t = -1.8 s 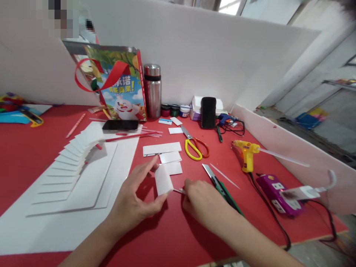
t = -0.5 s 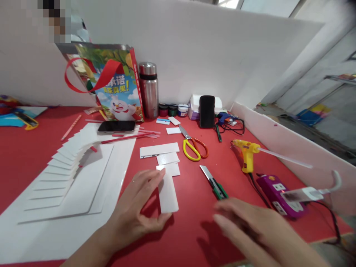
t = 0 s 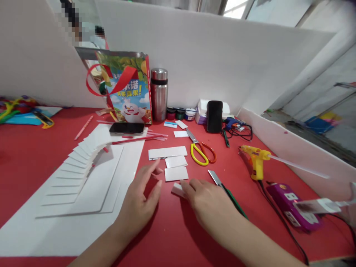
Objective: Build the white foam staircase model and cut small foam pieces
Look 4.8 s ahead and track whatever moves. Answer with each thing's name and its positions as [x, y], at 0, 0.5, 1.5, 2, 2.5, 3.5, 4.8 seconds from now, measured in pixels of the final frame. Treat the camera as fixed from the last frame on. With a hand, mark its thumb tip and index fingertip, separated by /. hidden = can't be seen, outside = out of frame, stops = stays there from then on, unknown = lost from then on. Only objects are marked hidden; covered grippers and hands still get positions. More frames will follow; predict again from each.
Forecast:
white foam rectangle: [179, 191] [169, 181] [171, 173] [182, 167] [179, 178] [199, 153] [201, 151]
white foam rectangle: hidden hidden [158, 177] [154, 175] [174, 150] stops
blue-striped foam piece: [170, 125] [170, 125] [170, 125] [170, 125] [170, 125] hidden [168, 133]
small white foam offcut: [181, 125] [181, 125] [181, 125] [181, 125] [181, 125] [185, 135] [183, 139]
left hand: [162, 184]/[161, 161] [161, 176]/[164, 165] [154, 171]/[157, 168] [155, 162]/[158, 163] unknown
right hand: [197, 194]/[186, 188] [171, 181]/[165, 188] [177, 170]/[180, 176] [191, 163]/[190, 161] [191, 175]/[185, 174] [199, 159]/[197, 157] [201, 157]/[201, 155]

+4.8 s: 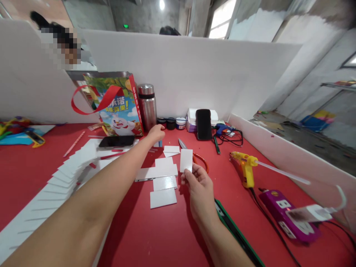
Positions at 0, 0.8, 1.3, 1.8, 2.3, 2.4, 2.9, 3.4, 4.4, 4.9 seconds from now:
white foam rectangle: [186, 161] [186, 160] [173, 166] [153, 181] [156, 185] [155, 188] [165, 179] [156, 183] stops
white foam rectangle: [164, 198] [164, 198] [148, 187] [141, 188] [151, 202] [150, 205] [141, 185] [145, 185] [147, 187] [149, 186]
left hand: [169, 134]/[166, 131] [162, 206]/[155, 198] [150, 195]/[153, 183] [153, 189]/[151, 182] [152, 193]/[155, 171] [154, 199]/[157, 173] [152, 192]/[146, 177] [151, 186]/[151, 176] [152, 186]/[158, 175] [151, 182]/[156, 173]
right hand: [185, 167]/[186, 165] [186, 166]/[186, 167] [177, 171]/[177, 171] [162, 182]/[160, 182] [162, 184]/[162, 188] [161, 187]/[160, 188] [173, 174]/[170, 169] [166, 181]/[165, 174] [164, 184]/[162, 166] [165, 179]/[166, 178]

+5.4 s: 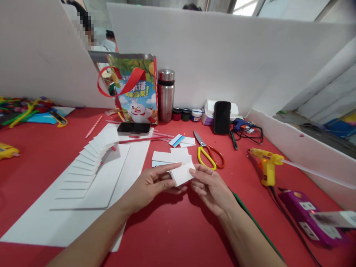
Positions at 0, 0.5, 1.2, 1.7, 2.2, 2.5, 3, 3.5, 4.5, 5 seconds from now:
white foam rectangle: [182, 174] [182, 174] [180, 169] [178, 171] [178, 171] [176, 172] [178, 172] [176, 174] stops
white foam rectangle: [181, 177] [181, 176] [178, 171] [178, 172] [178, 174] [176, 173] [177, 174] [175, 176] stops
left hand: [177, 182]/[181, 164] [177, 182]/[181, 165] [176, 177]/[175, 162] [176, 177]/[176, 162] [176, 176]/[175, 163] [175, 177]/[174, 163] [172, 173]/[175, 157] [171, 170]/[176, 163] [169, 171]/[174, 164] [172, 176]/[177, 164]
right hand: [191, 170]/[192, 170] [189, 171]/[191, 171] [192, 166]/[187, 169] [190, 167]/[187, 172] [191, 165]/[187, 167] [181, 180]/[177, 164] [184, 179]/[180, 165] [183, 179]/[177, 165] [178, 183]/[173, 174] [182, 182]/[177, 167]

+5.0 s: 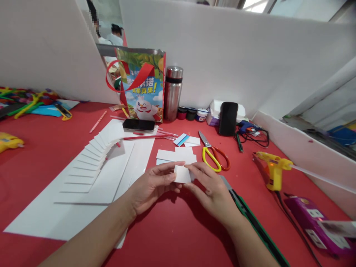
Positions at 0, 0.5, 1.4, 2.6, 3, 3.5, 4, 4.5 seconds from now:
green utility knife: [252, 220] [252, 220] [252, 220] [252, 220] [252, 220] [246, 209] [233, 222] [218, 213]
white foam rectangle: [182, 174] [180, 173] [192, 186] [190, 203] [192, 203] [195, 200] stops
white foam rectangle: [182, 176] [180, 175] [191, 187] [190, 204] [193, 204] [196, 201] stops
left hand: [179, 175]/[184, 164] [181, 173]/[183, 166] [183, 175]/[182, 174] [188, 209]/[189, 208] [186, 208]/[190, 210] [190, 207]/[192, 211] [192, 207]/[197, 202] [191, 206]/[197, 203]
right hand: [188, 182]/[184, 167] [190, 180]/[186, 164] [205, 185]/[210, 199] [195, 200]/[204, 210] [223, 197]/[229, 207] [245, 215]/[247, 215] [228, 223]/[221, 221] [217, 215]/[209, 201]

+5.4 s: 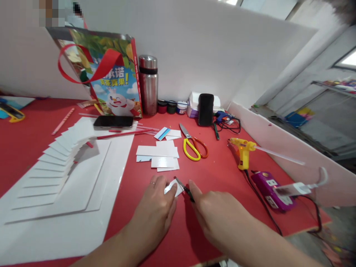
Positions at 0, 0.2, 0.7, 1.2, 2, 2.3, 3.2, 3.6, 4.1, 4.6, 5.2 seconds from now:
green utility knife: [190, 194] [191, 196] [200, 212] [221, 221] [198, 174] [198, 174] [208, 200] [196, 199] [190, 195] [189, 199] [214, 224]
white foam rectangle: [174, 188] [175, 188] [174, 188] [176, 188] [190, 198] [188, 198] [174, 190] stops
white foam rectangle: [175, 189] [176, 189] [175, 189] [177, 189] [191, 199] [189, 199] [175, 191] stops
left hand: [173, 195]/[179, 190] [173, 195]/[179, 190] [173, 196]/[180, 187] [173, 195]/[180, 185] [177, 208]/[187, 188] [178, 206]/[187, 186] [170, 196]/[174, 193] [170, 196]/[175, 194] [170, 196]/[175, 193] stops
right hand: [207, 210]/[190, 184] [209, 213]/[192, 189] [222, 238]/[198, 198] [218, 221]/[205, 202] [203, 204]/[198, 196] [204, 204]/[188, 201] [203, 201]/[199, 200] [196, 203]/[189, 194] [199, 210]/[189, 190] [200, 220]/[186, 191] [223, 228]/[205, 205]

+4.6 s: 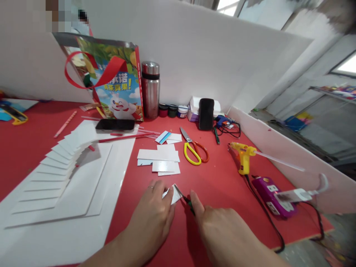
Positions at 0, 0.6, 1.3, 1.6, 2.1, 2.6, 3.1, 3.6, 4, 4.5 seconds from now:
green utility knife: [190, 205] [216, 231] [218, 196] stops
white foam rectangle: [174, 194] [174, 196] [166, 177] [171, 187] [179, 190] [176, 183] [175, 183] [170, 168] [164, 176] [163, 179]
white foam rectangle: [175, 195] [174, 196] [166, 178] [171, 188] [179, 191] [176, 183] [175, 183] [169, 170] [163, 177] [163, 180]
short foam sliver: hidden hidden [179, 192] [208, 223] hidden hidden hidden hidden hidden hidden
left hand: [171, 200]/[176, 194] [171, 201]/[177, 196] [166, 184]/[166, 162] [170, 194]/[174, 168] [170, 199]/[184, 179] [167, 184]/[173, 177] [170, 183]/[171, 187] [165, 178]/[165, 165] [163, 181]/[164, 157] [157, 172]/[161, 161]
right hand: [201, 226]/[186, 196] [224, 235]/[206, 210] [182, 193]/[183, 191] [214, 224]/[218, 231] [182, 190]/[182, 186] [183, 184]/[183, 188] [181, 185]/[181, 189] [172, 176]/[168, 172] [167, 185]/[163, 181] [167, 186]/[163, 186]

